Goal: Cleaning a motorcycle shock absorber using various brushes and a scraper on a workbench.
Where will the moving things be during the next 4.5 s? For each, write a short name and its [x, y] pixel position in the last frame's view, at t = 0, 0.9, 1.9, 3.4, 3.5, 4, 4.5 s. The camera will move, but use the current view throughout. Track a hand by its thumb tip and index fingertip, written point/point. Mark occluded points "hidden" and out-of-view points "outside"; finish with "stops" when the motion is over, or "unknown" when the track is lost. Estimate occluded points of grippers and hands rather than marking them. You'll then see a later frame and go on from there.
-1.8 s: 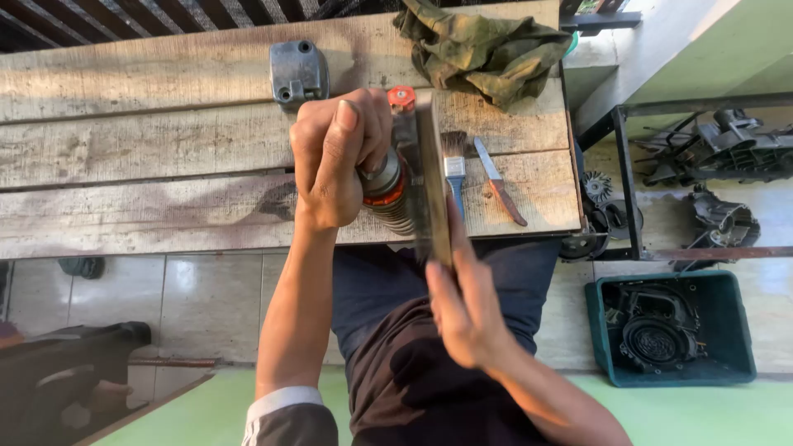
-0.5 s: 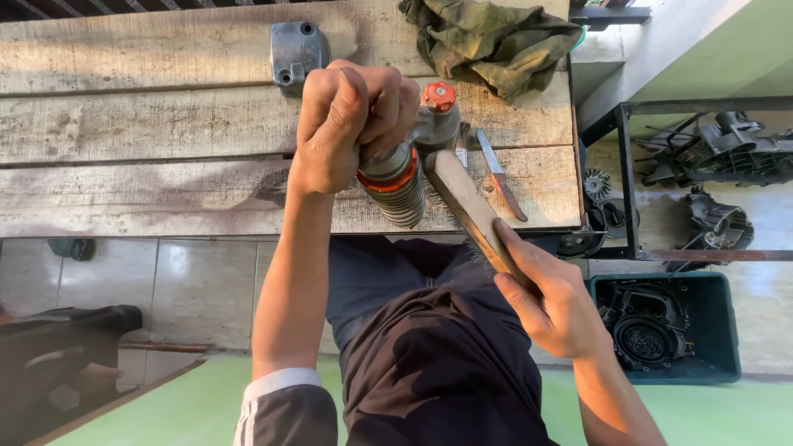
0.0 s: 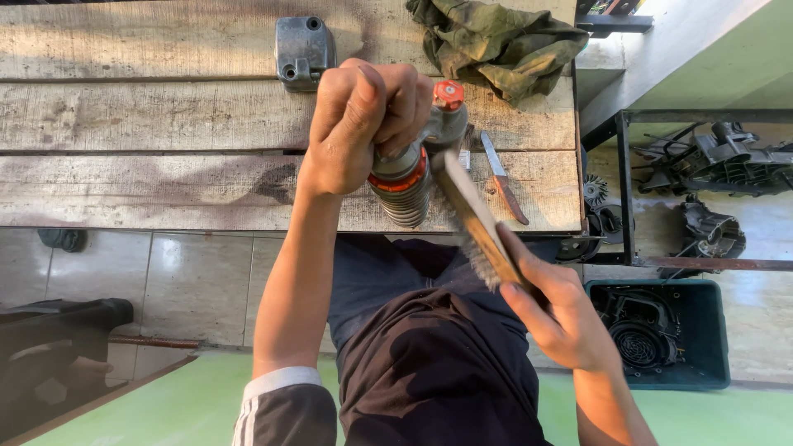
shock absorber with orange collar: [405, 171] [435, 200] [432, 184] [397, 179] [406, 185] [378, 163] [383, 161]
wooden wire brush: [478, 225] [482, 92] [485, 90] [446, 105] [456, 125] [543, 220] [471, 224]
left hand: [357, 87]/[379, 137] [415, 137]/[423, 175] [415, 102]/[422, 152] [338, 105]/[357, 154] [357, 120]/[371, 165] [246, 98]/[298, 136] [349, 65]/[360, 102]
right hand: [510, 282]/[513, 225] [469, 188]/[494, 118] [472, 185]/[500, 115] [438, 201]/[465, 140] [443, 225]/[474, 161] [527, 273]/[551, 224] [489, 281]/[498, 234]

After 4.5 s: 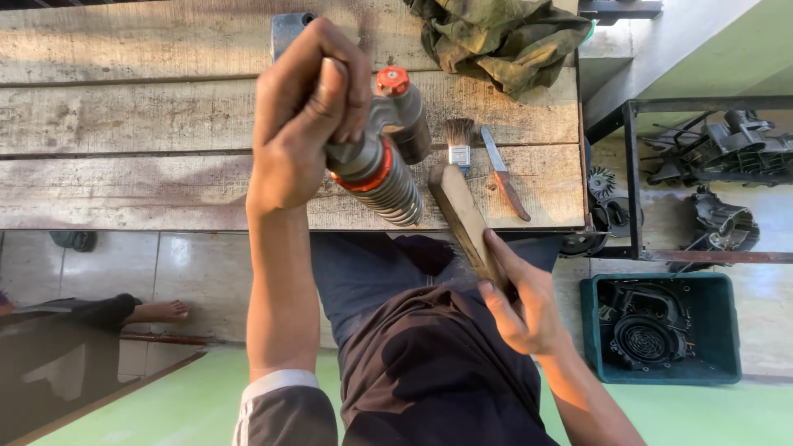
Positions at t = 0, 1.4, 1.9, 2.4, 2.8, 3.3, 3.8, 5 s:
shock absorber with orange collar: [375, 165] [376, 193] [373, 193] [367, 189] [369, 191] [380, 196] stops
wooden wire brush: [468, 229] [417, 239] [422, 241] [505, 192] [515, 156] [527, 172] stops
knife with brown handle: [502, 173] [502, 173] [502, 173] [502, 173] [502, 173] [514, 176] [551, 222] [496, 234]
left hand: [336, 64]/[350, 102] [360, 100]/[386, 137] [351, 102]/[383, 145] [328, 102]/[366, 140] [327, 105]/[368, 142] [352, 115]/[384, 152] [349, 115]/[386, 153] [351, 113]/[380, 150]
right hand: [489, 281]/[497, 233] [514, 275]/[512, 226] [510, 278]/[508, 229] [553, 248]/[561, 196] [541, 187]/[551, 155] [537, 210]/[537, 191] [558, 248]/[532, 232] [535, 260]/[547, 239]

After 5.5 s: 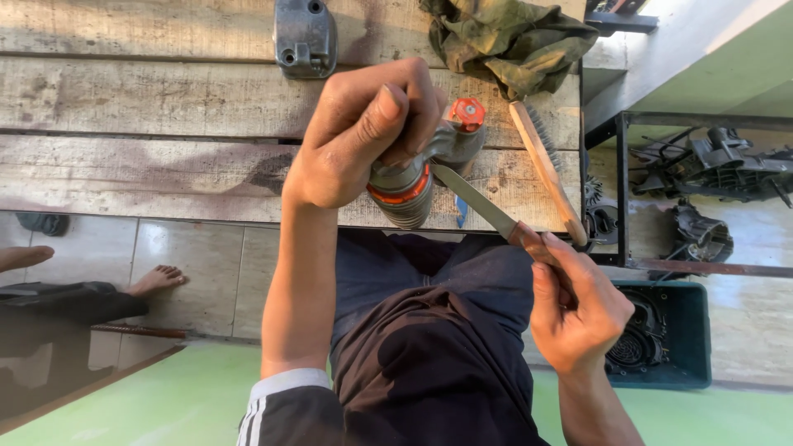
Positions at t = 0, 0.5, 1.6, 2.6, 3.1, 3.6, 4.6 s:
shock absorber with orange collar: [406, 186] [408, 186] [414, 189] [415, 185] [420, 185] stops
left hand: [385, 104]/[404, 145] [390, 105]/[405, 149] [416, 94]/[426, 140] [456, 71]/[441, 114] [462, 72]/[447, 117] [471, 72]/[453, 118] [460, 74]/[448, 120]
right hand: [545, 254]/[558, 236] [551, 262]/[561, 242] [588, 236]/[567, 234] [551, 242]/[498, 192] [540, 244]/[503, 202] [549, 234]/[525, 190] [549, 245]/[505, 198]

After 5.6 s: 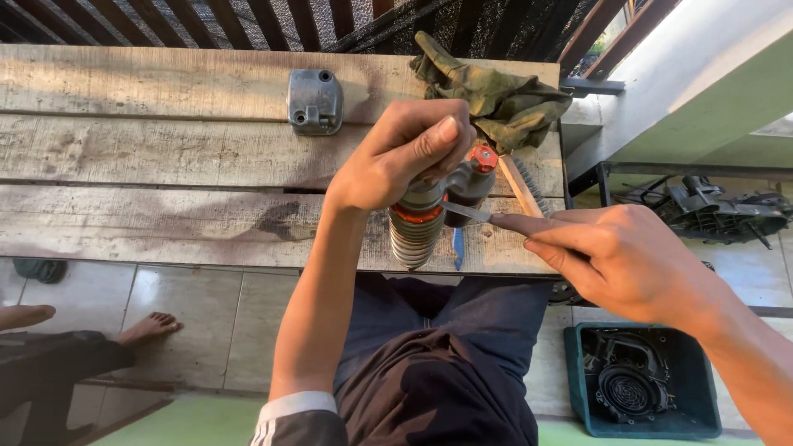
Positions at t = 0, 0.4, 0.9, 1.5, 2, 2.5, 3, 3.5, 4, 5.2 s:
knife with brown handle: [488, 218] [492, 214] [493, 199] [487, 217] [486, 202] [490, 214] [491, 221] [494, 219] [491, 218] [475, 215]
left hand: [454, 125]/[441, 165] [443, 118]/[432, 159] [444, 116]/[435, 158] [439, 120]/[431, 162] [434, 126]/[427, 165] [451, 130]/[436, 171] [452, 129]/[439, 170] [451, 130]/[439, 171] [444, 133]/[433, 173] [425, 124]/[423, 162]
right hand: [536, 251]/[520, 232] [542, 246]/[509, 215] [532, 234]/[499, 195] [533, 248]/[503, 220] [530, 241]/[495, 200] [538, 247]/[493, 205] [533, 253]/[500, 214] [534, 255]/[500, 218] [537, 251]/[496, 210] [508, 255]/[507, 248]

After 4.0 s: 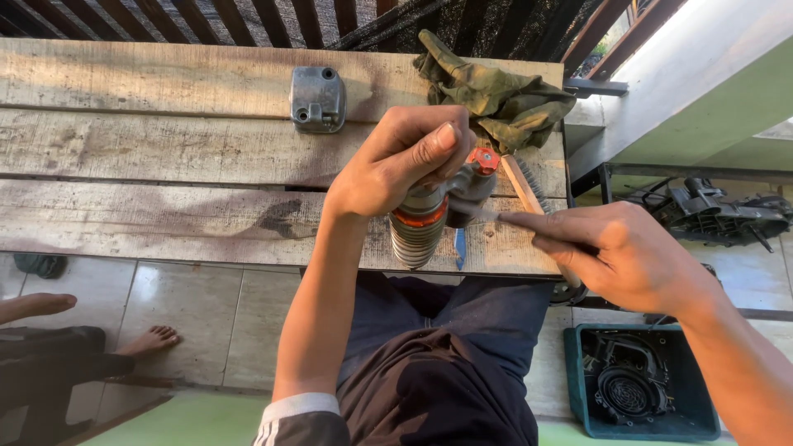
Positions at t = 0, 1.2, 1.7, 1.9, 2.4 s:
shock absorber with orange collar: [421, 214] [427, 202] [425, 194] [412, 187] [407, 195]
knife with brown handle: [496, 217] [480, 213] [474, 212] [454, 207] [510, 219]
left hand: [452, 131]/[439, 171] [432, 122]/[429, 159] [427, 100]/[418, 146] [389, 100]/[385, 142] [359, 112]/[374, 146]
right hand: [542, 251]/[501, 209] [513, 255]/[511, 247] [503, 251]/[491, 227] [475, 253]/[462, 213] [459, 238]/[495, 200]

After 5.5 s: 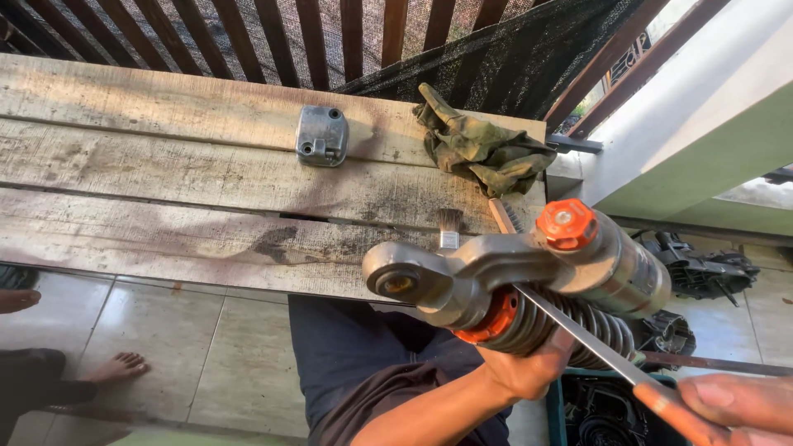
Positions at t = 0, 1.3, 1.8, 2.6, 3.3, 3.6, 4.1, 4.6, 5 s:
shock absorber with orange collar: [520, 291] [511, 284] [502, 275] [403, 196] [426, 197] [429, 197] [456, 214] [429, 186] [436, 207]
knife with brown handle: [626, 372] hidden [609, 368] [496, 257] [487, 253] [489, 255] [480, 272] stops
left hand: [562, 337]/[555, 329] [544, 329]/[532, 307] [534, 318]/[506, 279] [429, 220]/[382, 178] [447, 227]/[412, 180] [444, 235]/[417, 181] [472, 256]/[433, 194] [455, 235]/[408, 202] [349, 233]/[335, 181]

